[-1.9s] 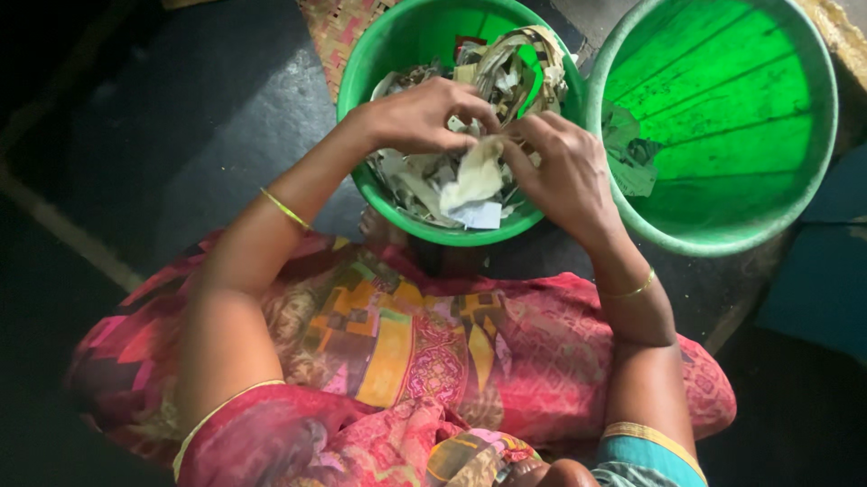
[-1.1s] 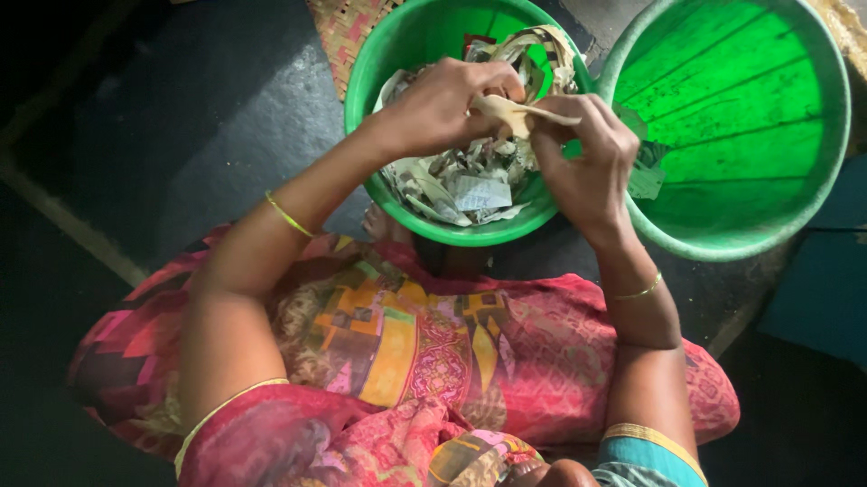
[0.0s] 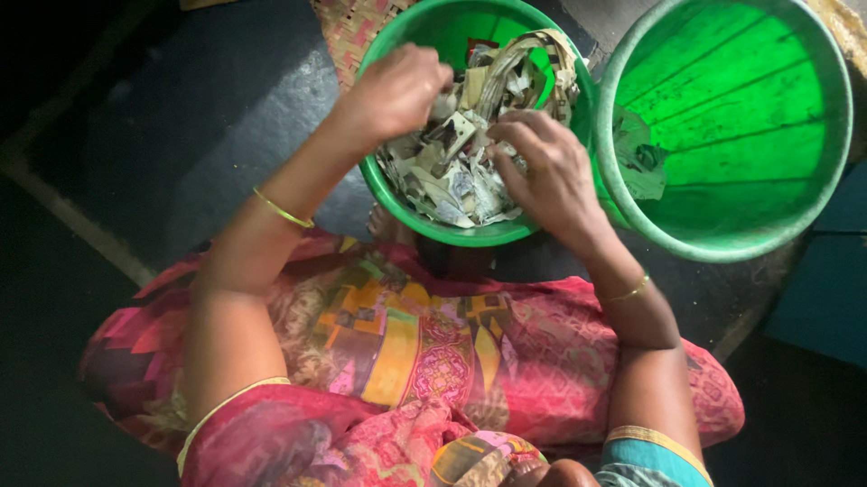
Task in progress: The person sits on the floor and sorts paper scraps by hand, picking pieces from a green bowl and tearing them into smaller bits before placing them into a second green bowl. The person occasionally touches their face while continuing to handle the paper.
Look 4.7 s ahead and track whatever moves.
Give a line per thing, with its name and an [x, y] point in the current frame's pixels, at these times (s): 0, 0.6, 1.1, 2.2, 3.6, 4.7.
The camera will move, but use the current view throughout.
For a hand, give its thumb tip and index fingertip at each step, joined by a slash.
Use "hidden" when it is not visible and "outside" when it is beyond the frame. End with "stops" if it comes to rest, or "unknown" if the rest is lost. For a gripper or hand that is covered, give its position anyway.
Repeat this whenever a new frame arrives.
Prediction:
long pale paper strip: hidden [444, 152] [443, 162] [598, 129] hidden hidden
left hand: [427, 98]/[440, 88] [430, 78]/[450, 78] [425, 80]/[446, 73] [534, 103]/[569, 81] [427, 104]/[430, 96] [425, 97]/[427, 100]
right hand: [494, 150]/[495, 134] [475, 162]/[472, 145] [471, 197]/[455, 175] [677, 114]/[669, 89] [468, 169]/[468, 156] [463, 172]/[467, 160]

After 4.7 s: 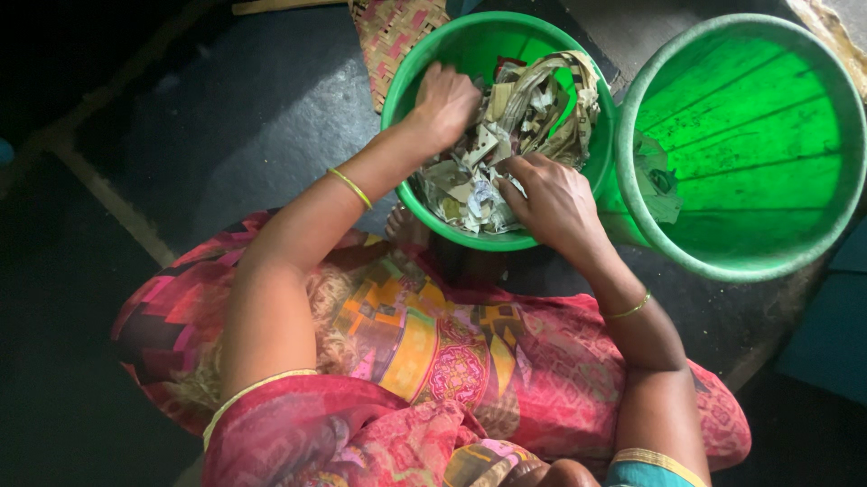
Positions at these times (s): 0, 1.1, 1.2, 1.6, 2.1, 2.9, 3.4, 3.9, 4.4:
rectangular cream paper strip: hidden hidden hidden hidden hidden [552, 97] [558, 135] [618, 125] [749, 120]
pointed cream paper piece: hidden hidden hidden hidden hidden [459, 174] [468, 169] [476, 161] [482, 158]
small grey paper scrap: hidden hidden hidden hidden hidden hidden [536, 122] [530, 109] [530, 106]
left hand: [463, 106]/[464, 109] [471, 64]/[483, 44] [471, 66]/[478, 51] [452, 81]/[460, 74] [452, 79]/[459, 76] [505, 102]/[524, 93] [518, 111]/[539, 102] [505, 94]/[527, 88] [504, 90]/[526, 85]
right hand: [501, 183]/[504, 171] [504, 178]/[509, 169] [503, 179]/[509, 168] [502, 179]/[507, 168] [503, 178]/[509, 167] [550, 143]/[581, 92] [575, 134]/[582, 121] [674, 126]/[664, 114] [799, 144]/[813, 104]

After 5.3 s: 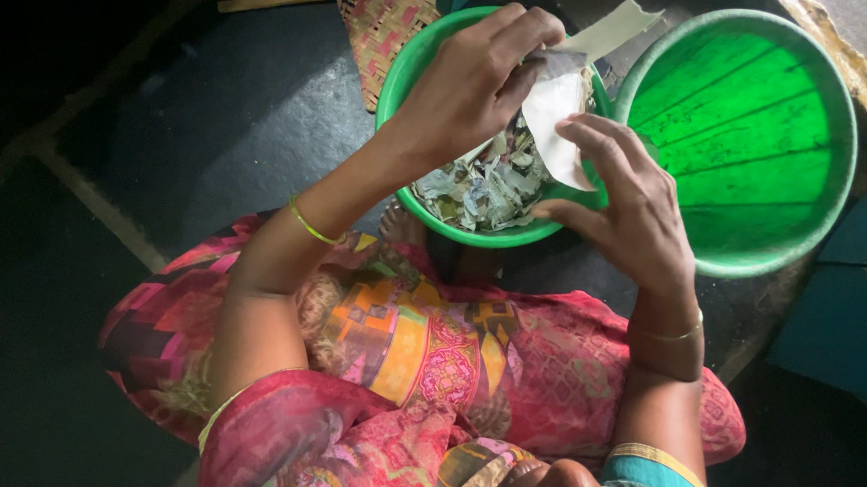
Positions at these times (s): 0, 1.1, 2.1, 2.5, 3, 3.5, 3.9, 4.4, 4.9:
pointed cream paper piece: [557, 124] [619, 135] [777, 121] [689, 142] hidden hidden hidden hidden hidden
small grey paper scrap: [555, 62] [569, 116] [584, 95] [589, 105] [600, 132] [616, 132] [700, 108] hidden hidden
left hand: [540, 69]/[554, 37] [556, 114]/[583, 100] [557, 94]/[578, 74] [559, 102]/[581, 82] [580, 130]/[623, 81] [583, 145]/[614, 91] [493, 134]/[493, 101] [428, 104]/[432, 102] [432, 103]/[439, 101]
right hand: [533, 206]/[565, 125] [630, 142]/[670, 110] [795, 152]/[847, 109] [730, 137]/[775, 94] [594, 156]/[620, 120] [621, 137]/[629, 137] [695, 113]/[717, 103] [559, 144]/[568, 127] [500, 170]/[500, 152]

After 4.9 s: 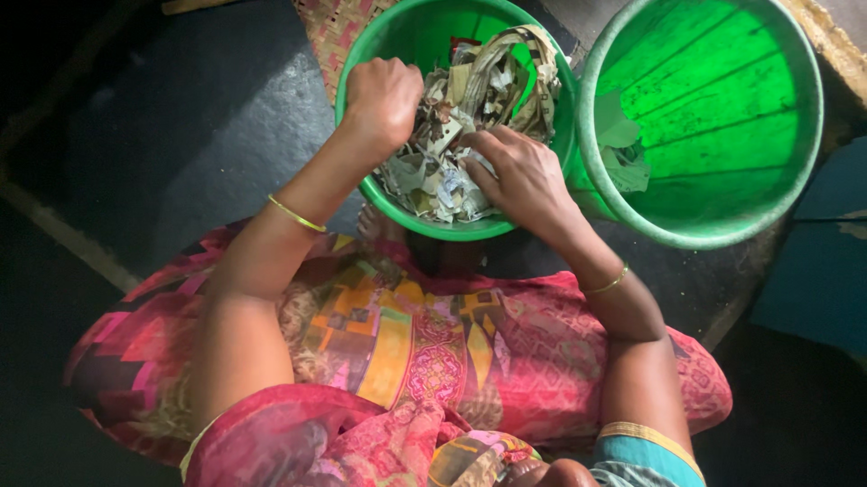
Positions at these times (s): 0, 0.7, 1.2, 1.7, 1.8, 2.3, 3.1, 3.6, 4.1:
left hand: [395, 99]/[402, 97] [404, 104]/[409, 103] [437, 129]/[436, 129] [433, 146]/[444, 141] [426, 134]/[431, 131] [426, 132]/[427, 133] [443, 102]/[443, 94] [464, 117]/[465, 108] [407, 149]/[409, 129]
right hand: [465, 163]/[464, 145] [463, 160]/[465, 143] [465, 157]/[471, 109] [472, 162]/[477, 150] [471, 162]/[478, 153] [470, 163]/[480, 154] [471, 158]/[475, 148] [472, 155]/[467, 140] [472, 154]/[469, 143]

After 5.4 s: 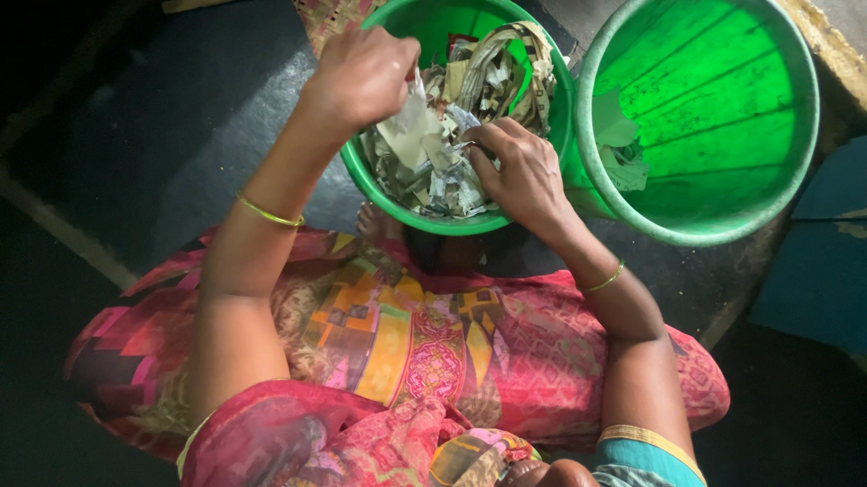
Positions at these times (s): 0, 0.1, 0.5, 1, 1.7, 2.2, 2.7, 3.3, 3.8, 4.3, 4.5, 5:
crumpled printed white paper scrap: [462, 120] [462, 120] [469, 124] [476, 130] [649, 82] hidden hidden hidden hidden hidden hidden hidden
broad beige paper piece: [409, 130] [414, 120] [426, 105] [487, 101] [475, 67] [519, 97] [556, 110] [719, 71] [674, 108] [630, 145] stops
left hand: [396, 71]/[399, 70] [394, 61]/[399, 57] [415, 61]/[417, 41] [472, 93]/[472, 68] [448, 36]/[446, 20] [494, 67]/[487, 52] [516, 109]/[508, 87] [495, 130]/[486, 103] [479, 119]/[471, 92] [437, 125]/[439, 106] [408, 115]/[414, 111] [400, 115]/[401, 116]
right hand: [472, 153]/[468, 139] [471, 154]/[469, 139] [472, 152]/[473, 139] [480, 146]/[497, 93] [651, 82]/[668, 79] [592, 123]/[620, 81] [612, 115]/[621, 109] [777, 107]/[787, 93] [624, 112]/[635, 93] [481, 147]/[481, 134] [481, 148]/[478, 134] [474, 150]/[476, 139]

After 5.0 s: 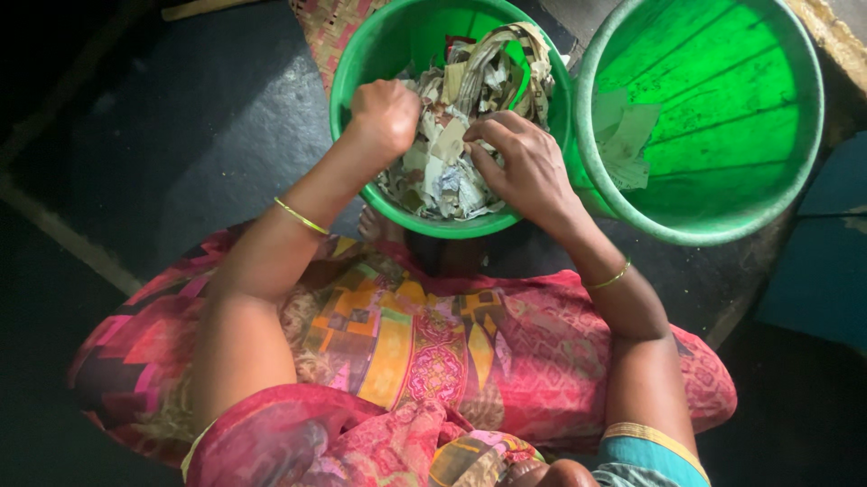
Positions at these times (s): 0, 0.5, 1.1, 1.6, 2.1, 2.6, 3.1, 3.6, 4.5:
left hand: [397, 117]/[398, 118] [409, 116]/[417, 109] [462, 141]/[468, 110] [389, 109]/[392, 107] [399, 118]/[400, 117] [403, 117]/[405, 118] [410, 126]/[411, 128] [414, 133]/[408, 125] [462, 114]/[472, 93]
right hand: [470, 149]/[471, 138] [471, 150]/[472, 138] [463, 160]/[477, 135] [465, 150]/[478, 141] [461, 151]/[474, 145] [460, 153]/[474, 146] [461, 152]/[474, 146] [471, 148]/[478, 141] [569, 120]/[599, 86]

